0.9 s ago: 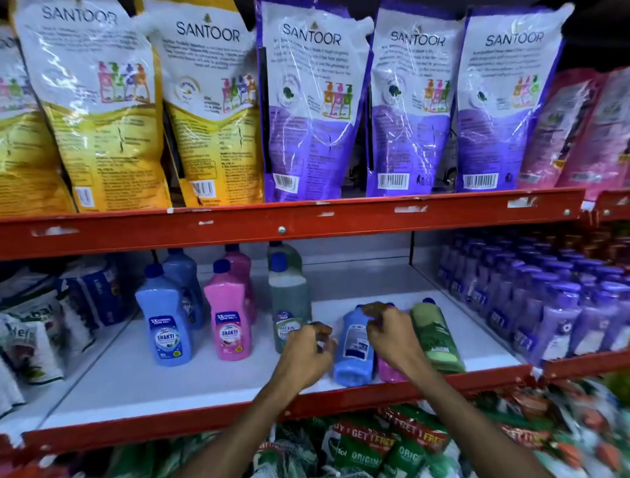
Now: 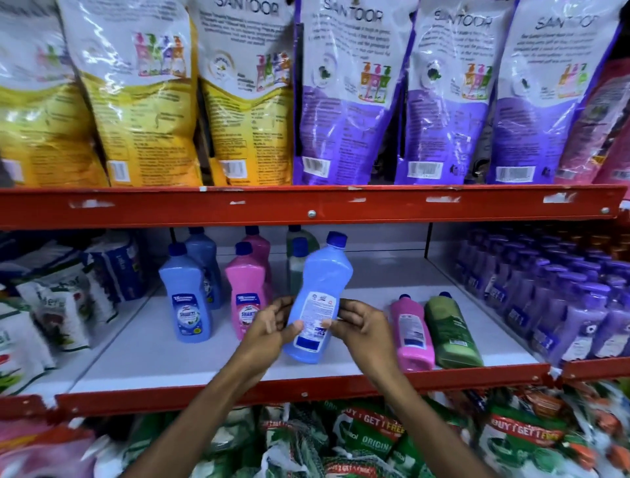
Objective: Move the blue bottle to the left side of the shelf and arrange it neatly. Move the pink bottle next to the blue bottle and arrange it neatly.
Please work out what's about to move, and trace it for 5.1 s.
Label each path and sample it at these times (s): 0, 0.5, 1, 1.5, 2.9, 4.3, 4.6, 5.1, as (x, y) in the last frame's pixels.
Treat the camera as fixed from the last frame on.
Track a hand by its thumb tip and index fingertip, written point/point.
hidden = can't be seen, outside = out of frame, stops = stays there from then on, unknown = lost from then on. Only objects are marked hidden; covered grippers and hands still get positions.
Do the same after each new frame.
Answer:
blue Shakti bottle: (318, 301) (175, 311) (174, 324) (179, 321) (171, 333) stops
pink Shakti bottle: (411, 333) (411, 333) (411, 333) (411, 333) (411, 333) (252, 318) (247, 318) (245, 317)
left hand: (303, 324)/(304, 302) (167, 338)/(173, 317) (151, 350)/(150, 349) (175, 352)/(164, 331) (389, 346)/(373, 313) (240, 342)/(241, 319) (231, 346)/(235, 335) (244, 347)/(219, 327)
right hand: (325, 326)/(328, 307) (183, 336)/(185, 317) (186, 351)/(189, 329) (197, 347)/(191, 326) (433, 347)/(438, 325) (258, 331)/(261, 319) (266, 330)/(269, 317) (259, 340)/(257, 317)

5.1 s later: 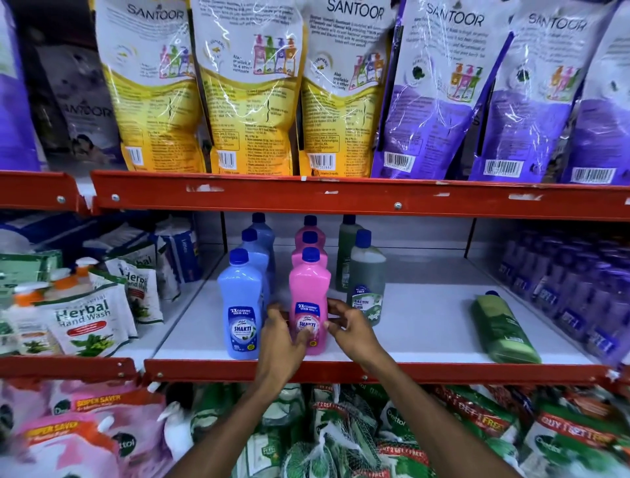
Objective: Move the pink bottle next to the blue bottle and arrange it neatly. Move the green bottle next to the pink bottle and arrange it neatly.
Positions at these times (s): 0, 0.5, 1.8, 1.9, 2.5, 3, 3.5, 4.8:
green bottle with blue cap: (503, 328) (503, 328) (505, 326) (504, 326) (394, 299) (372, 303) (373, 301) (377, 300)
left hand: (310, 329)/(286, 310) (312, 336)/(295, 316) (504, 326)/(489, 335) (508, 328)/(495, 335) (385, 336)/(379, 301) (351, 326)/(356, 319) (375, 323)/(357, 309) (334, 342)/(295, 320)
right hand: (323, 323)/(320, 302) (325, 327)/(319, 315) (521, 331)/(520, 343) (519, 335)/(515, 338) (410, 323)/(415, 299) (383, 334)/(388, 306) (399, 325)/(385, 304) (348, 340)/(386, 319)

